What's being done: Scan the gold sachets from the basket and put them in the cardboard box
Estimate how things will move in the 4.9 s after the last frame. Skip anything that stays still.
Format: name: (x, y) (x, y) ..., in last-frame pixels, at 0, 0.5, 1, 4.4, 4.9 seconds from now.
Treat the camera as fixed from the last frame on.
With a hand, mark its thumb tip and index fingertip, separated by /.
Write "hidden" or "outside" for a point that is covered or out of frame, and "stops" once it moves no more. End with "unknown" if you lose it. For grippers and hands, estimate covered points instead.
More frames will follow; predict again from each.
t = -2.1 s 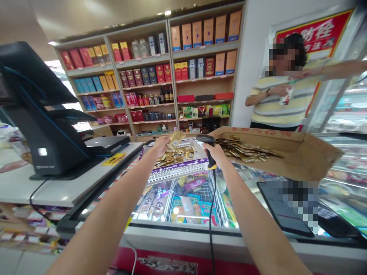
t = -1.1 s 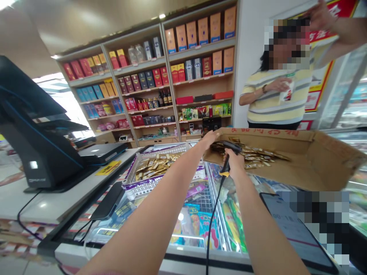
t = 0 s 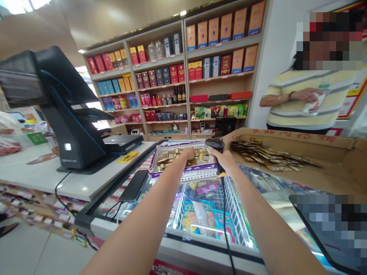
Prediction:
black barcode scanner: (217, 150) hidden hidden (234, 153) (231, 152)

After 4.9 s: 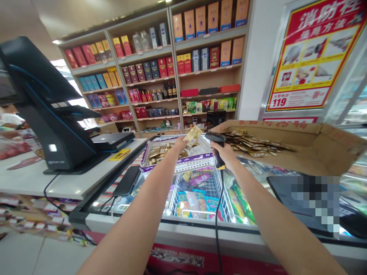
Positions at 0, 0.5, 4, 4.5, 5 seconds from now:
black barcode scanner: (217, 145) (208, 150) (198, 145) stops
left hand: (190, 143)/(190, 142) (192, 137)/(190, 137) (172, 153)/(170, 152) (172, 147)/(171, 145) unknown
right hand: (209, 144)/(213, 149) (202, 152)/(206, 157) (190, 145)/(194, 148) stops

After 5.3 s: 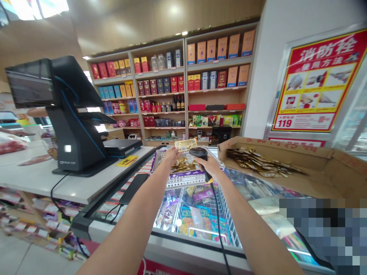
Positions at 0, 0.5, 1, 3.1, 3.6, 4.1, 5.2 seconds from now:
black barcode scanner: (202, 158) (202, 159) (202, 159) (251, 157) (230, 156) (210, 155) (208, 158)
left hand: (181, 149)/(179, 147) (182, 149)/(181, 147) (182, 149)/(180, 147) (210, 140)/(211, 139) (187, 159)/(188, 160) (194, 166)/(192, 164) (189, 145)/(189, 146)
right hand: (195, 158)/(199, 163) (196, 159)/(199, 165) (196, 159)/(199, 165) (245, 153)/(248, 158) unknown

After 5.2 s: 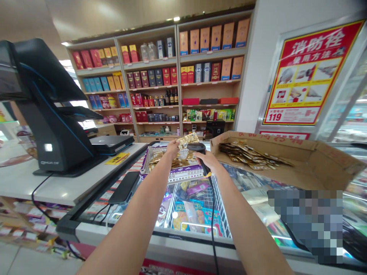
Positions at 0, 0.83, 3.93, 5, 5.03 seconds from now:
gold sachet: hidden hidden (192, 154) (191, 140) (191, 140)
left hand: (181, 141)/(181, 142) (185, 141)/(183, 142) (191, 157)/(187, 155) (186, 143)/(184, 143) (185, 143)/(184, 143)

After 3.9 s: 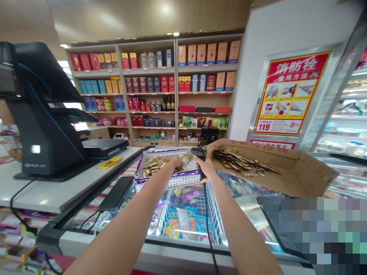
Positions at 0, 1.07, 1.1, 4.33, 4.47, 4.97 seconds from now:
gold sachet: (187, 160) (187, 146) (187, 146) hidden hidden hidden
left hand: (186, 163)/(182, 161) (181, 149)/(180, 148) (181, 149)/(179, 148) (182, 170)/(176, 168) (181, 169)/(177, 167) (177, 162)/(180, 162)

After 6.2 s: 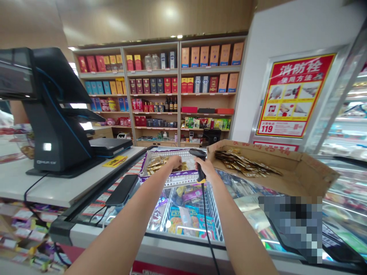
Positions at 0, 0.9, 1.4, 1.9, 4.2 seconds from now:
left hand: (180, 164)/(180, 165) (181, 152)/(180, 150) (181, 152)/(179, 150) (181, 152)/(180, 149) (176, 158)/(177, 160)

